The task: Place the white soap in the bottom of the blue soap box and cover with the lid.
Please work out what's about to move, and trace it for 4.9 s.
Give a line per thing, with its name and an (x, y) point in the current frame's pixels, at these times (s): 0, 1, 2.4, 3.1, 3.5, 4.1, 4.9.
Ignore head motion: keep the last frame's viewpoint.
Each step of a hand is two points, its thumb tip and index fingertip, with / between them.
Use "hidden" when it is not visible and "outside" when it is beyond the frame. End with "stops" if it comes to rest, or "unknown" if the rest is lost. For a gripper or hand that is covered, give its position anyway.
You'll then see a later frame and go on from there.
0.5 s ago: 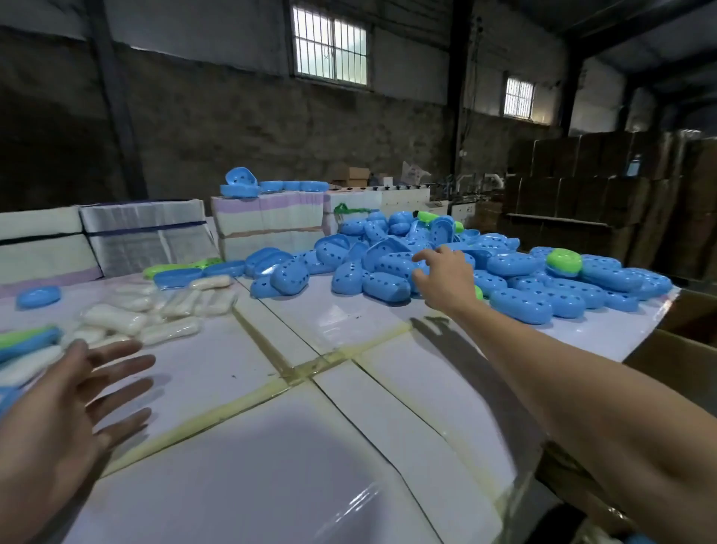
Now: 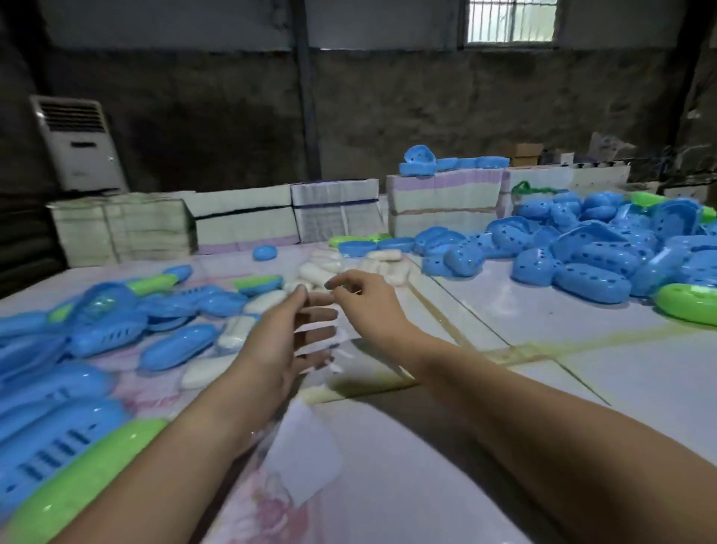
blue slotted soap box bottom: (179, 347) hidden (281, 306) (311, 315) (311, 312) (303, 307) (325, 317)
white wrapped soap bar: (361, 293) (361, 293) (351, 298) (316, 295) (318, 302) (313, 295) (327, 313)
left hand: (305, 288)/(333, 304) (208, 328)/(167, 296) (275, 284)/(307, 285) (307, 290)/(300, 274) (303, 289)/(297, 278) (292, 284)/(297, 274) (307, 296)/(331, 294)
right hand: (334, 293)/(323, 292) (332, 331)/(316, 329) (351, 305)/(362, 290) (320, 301)/(314, 302) (328, 296)/(302, 293) (323, 288)/(308, 281) (463, 269)/(468, 250)

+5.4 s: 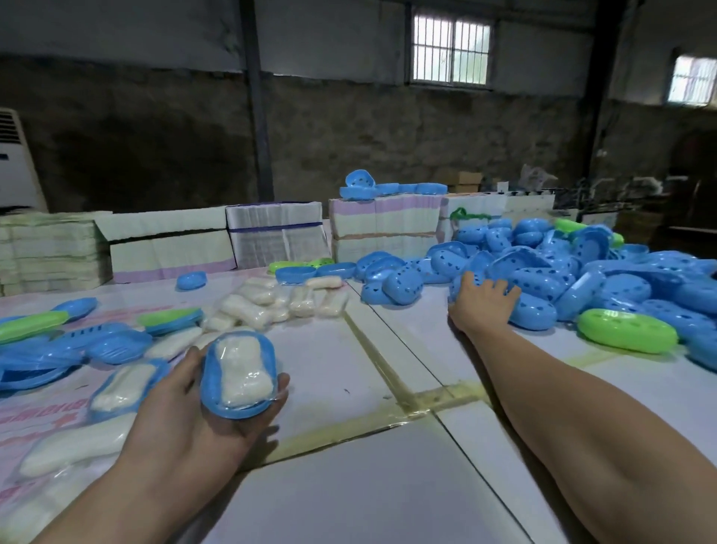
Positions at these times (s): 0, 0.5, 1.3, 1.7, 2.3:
blue slotted soap box bottom: (240, 376) (233, 371) (225, 380) (228, 378) (216, 375)
white wrapped soap bar: (242, 369) (236, 363) (227, 380) (233, 373) (211, 366)
blue perforated soap box lid: (466, 287) (420, 270) (174, 366) (198, 348) (195, 379)
left hand: (203, 342)/(247, 334) (196, 340)/(243, 335) (199, 329)/(228, 323) (208, 341)/(246, 334) (205, 340)/(204, 316)
right hand: (461, 300)/(470, 289) (419, 272)/(433, 261) (212, 352)/(232, 309) (243, 329)/(254, 297) (223, 356)/(246, 307)

